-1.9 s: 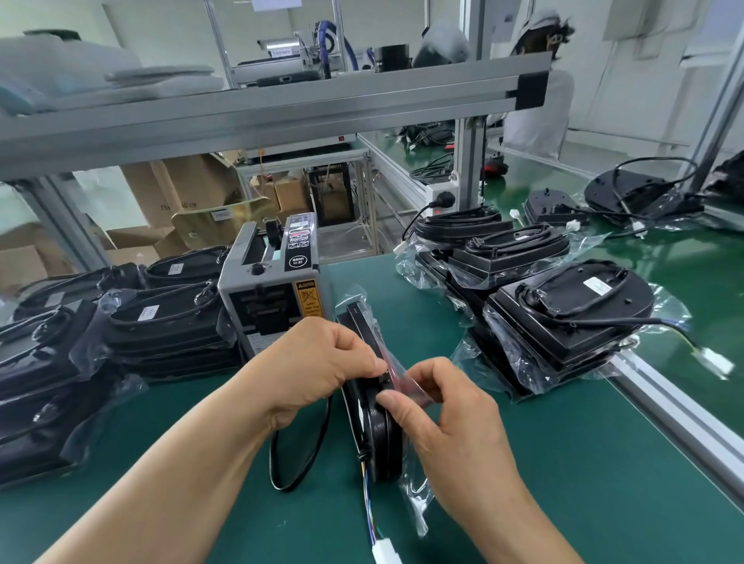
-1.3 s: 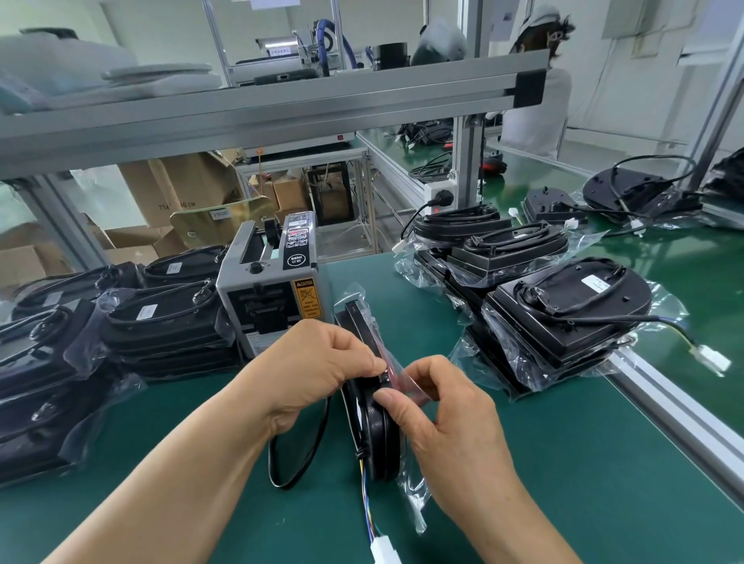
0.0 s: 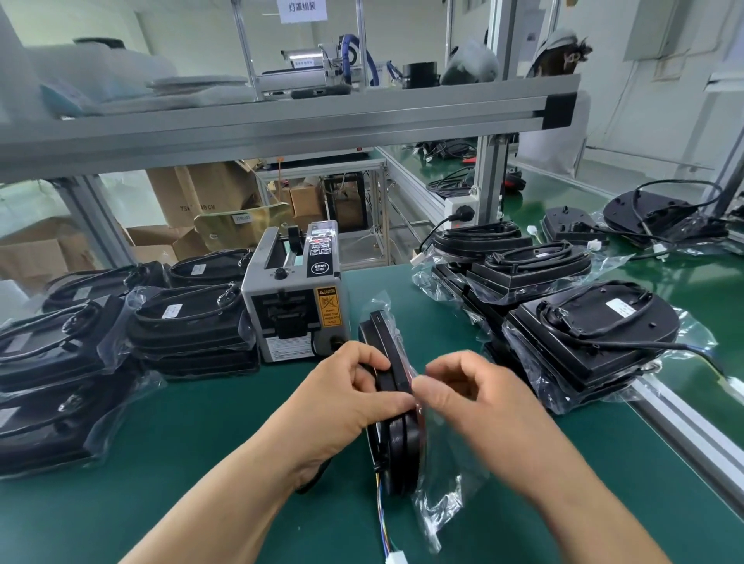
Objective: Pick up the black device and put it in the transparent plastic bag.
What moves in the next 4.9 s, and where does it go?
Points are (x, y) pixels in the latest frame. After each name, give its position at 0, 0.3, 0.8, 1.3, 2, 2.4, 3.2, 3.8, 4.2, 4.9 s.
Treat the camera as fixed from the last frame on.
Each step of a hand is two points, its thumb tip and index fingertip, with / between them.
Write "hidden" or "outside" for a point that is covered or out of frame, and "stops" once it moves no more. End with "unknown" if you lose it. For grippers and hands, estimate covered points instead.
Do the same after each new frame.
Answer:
black device with cable and clear plastic cover: (393, 409) (396, 409) (382, 421) (382, 428) (388, 431) (388, 430) (387, 430) (388, 432) (368, 393) (380, 396)
left hand: (422, 398)/(394, 364) (418, 400)/(388, 373) (280, 319)/(282, 326) (283, 308)/(275, 312) (355, 333)/(345, 339) (356, 329)/(350, 334) (351, 328)/(352, 334) (358, 333)/(359, 341) (373, 352)/(393, 342) (252, 272)/(268, 224)
right hand: (409, 386)/(420, 377) (361, 337)/(396, 323) (347, 362)/(373, 349) (342, 364)/(372, 346) (341, 369)/(379, 353) (342, 367)/(378, 352) (341, 364)/(377, 351) (348, 361)/(378, 366) (359, 390)/(379, 359) (395, 363)/(372, 321)

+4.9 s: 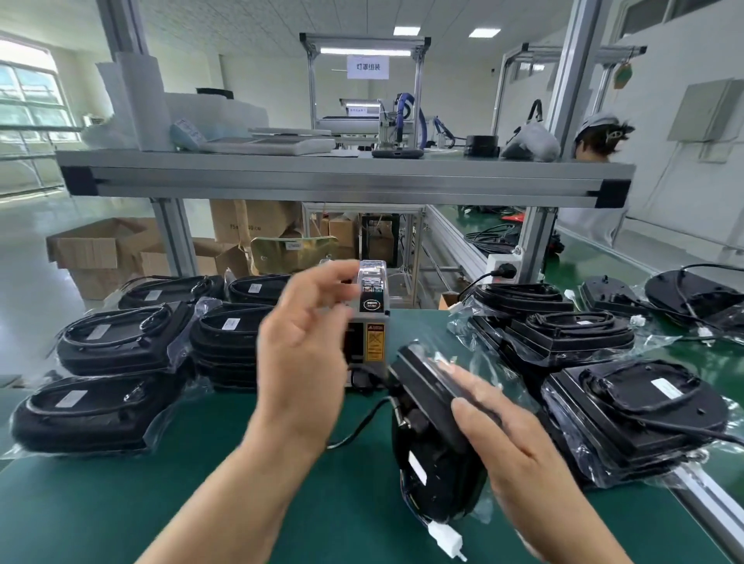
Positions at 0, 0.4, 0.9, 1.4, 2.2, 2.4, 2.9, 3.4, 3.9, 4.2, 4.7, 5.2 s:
black device with cable and clear plastic cover: (435, 436) (439, 432) (441, 430) (438, 438) (430, 440) (430, 440) (426, 440) (432, 440) (435, 439) (416, 421) (426, 426) (432, 444)
left hand: (341, 306)/(365, 269) (335, 353)/(335, 356) (328, 331)/(321, 334) (434, 395)/(429, 403) (428, 396)/(418, 407) (438, 399)/(419, 410) (414, 381)/(400, 379) (433, 408)/(410, 382) (424, 394)/(409, 371) (401, 375)/(404, 329) (435, 396)/(426, 356) (430, 407)/(431, 356)
right hand: (453, 407)/(431, 364) (460, 393)/(439, 369) (498, 398)/(451, 370) (478, 395)/(423, 386) (467, 408)/(424, 377) (466, 408)/(422, 377) (462, 411)/(419, 376) (478, 413)/(431, 383) (487, 418)/(444, 381) (473, 414)/(436, 373) (471, 438)/(442, 388) (452, 462)/(440, 414)

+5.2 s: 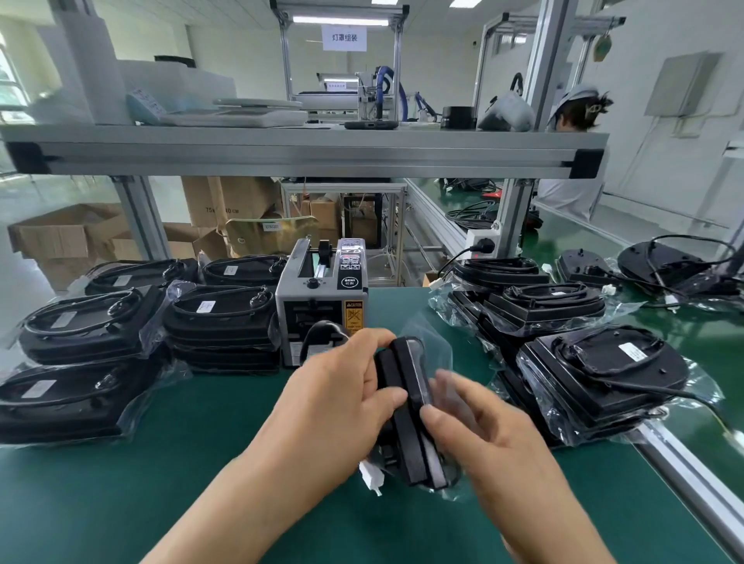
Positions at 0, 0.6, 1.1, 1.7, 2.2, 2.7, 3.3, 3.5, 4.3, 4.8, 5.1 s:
black device with cable and clear plastic cover: (407, 413) (378, 430) (381, 432) (376, 434) (381, 434) (380, 440) stops
left hand: (404, 377)/(404, 328) (400, 496)/(400, 438) (369, 419)/(384, 393) (313, 322)/(314, 330) (338, 302)/(332, 307) (407, 443)/(400, 455) (407, 437)/(406, 450) (408, 439)/(397, 453) (410, 446)/(396, 449) (410, 446)/(395, 451) (416, 450)/(380, 448)
right hand: (425, 429)/(414, 384) (409, 471)/(405, 417) (415, 463)/(411, 413) (409, 467)/(407, 416) (406, 467)/(402, 415) (428, 459)/(408, 416) (418, 458)/(406, 419) (420, 456)/(405, 417) (420, 457)/(407, 417) (426, 465)/(408, 415) (425, 464)/(404, 415)

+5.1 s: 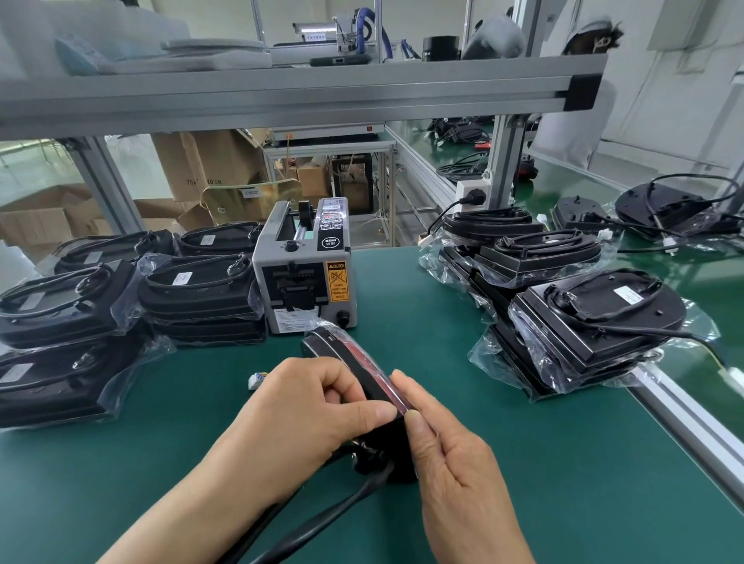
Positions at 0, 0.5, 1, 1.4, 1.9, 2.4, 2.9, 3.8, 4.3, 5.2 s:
left hand: (400, 407)/(363, 408) (371, 373)/(369, 400) (383, 389)/(369, 407) (387, 385)/(366, 407) (373, 381)/(371, 405) (383, 395)/(372, 409) (383, 393)/(378, 416) (380, 407)/(364, 422) (391, 411)/(351, 381) (418, 397)/(362, 383)
right hand: (409, 422)/(387, 374) (413, 419)/(391, 372) (407, 423)/(385, 375) (405, 423)/(385, 374) (406, 421)/(384, 373) (404, 425)/(382, 374) (400, 424)/(381, 376) (397, 426)/(379, 377) (400, 425)/(381, 378) (375, 327)/(387, 284)

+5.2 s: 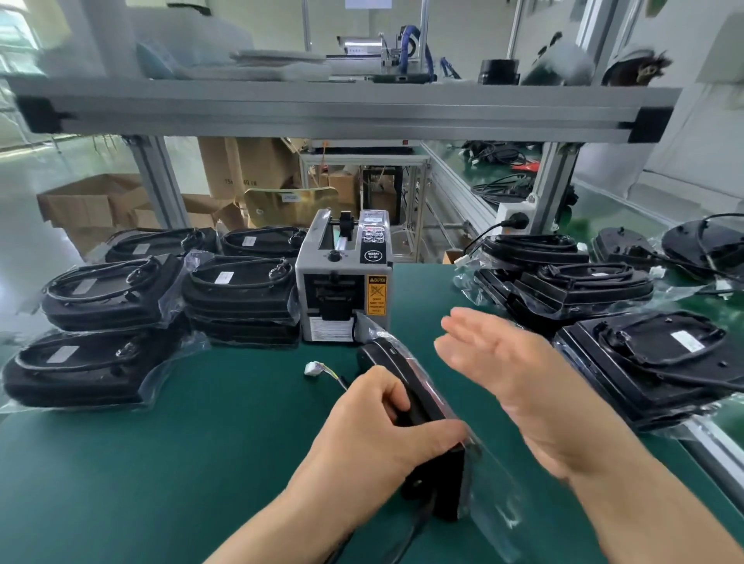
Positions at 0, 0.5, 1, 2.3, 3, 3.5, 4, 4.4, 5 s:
black device with cable and clear plastic cover: (418, 424) (417, 409) (419, 400) (430, 420) (431, 421) (429, 421) (428, 427) (422, 421) (200, 441)
left hand: (470, 430)/(406, 407) (473, 439)/(407, 409) (396, 336)/(380, 354) (402, 336)/(396, 349) (406, 340)/(400, 351) (403, 341)/(385, 336) (406, 338)/(389, 338) (392, 341)/(369, 339) (137, 383)/(178, 381)
right hand: (434, 354)/(436, 306) (410, 333)/(429, 369) (424, 338)/(422, 375) (398, 370)/(404, 370) (398, 371)/(403, 372) (396, 371)/(404, 372) (398, 369)/(407, 375) (392, 395)/(392, 372) (298, 344)/(263, 375)

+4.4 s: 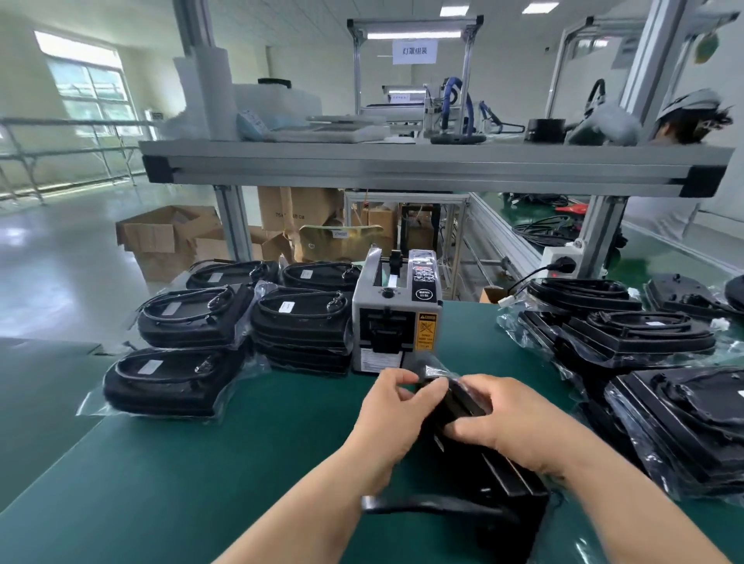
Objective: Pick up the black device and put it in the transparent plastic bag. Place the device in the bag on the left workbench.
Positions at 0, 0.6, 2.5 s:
black device with cable and clear plastic cover: (477, 456) (280, 454) (235, 362)
left hand: (443, 376)/(419, 373) (228, 397)/(256, 398) (369, 412)/(363, 386)
right hand: (445, 429)/(444, 407) (361, 373)/(325, 400) (490, 449)/(490, 398)

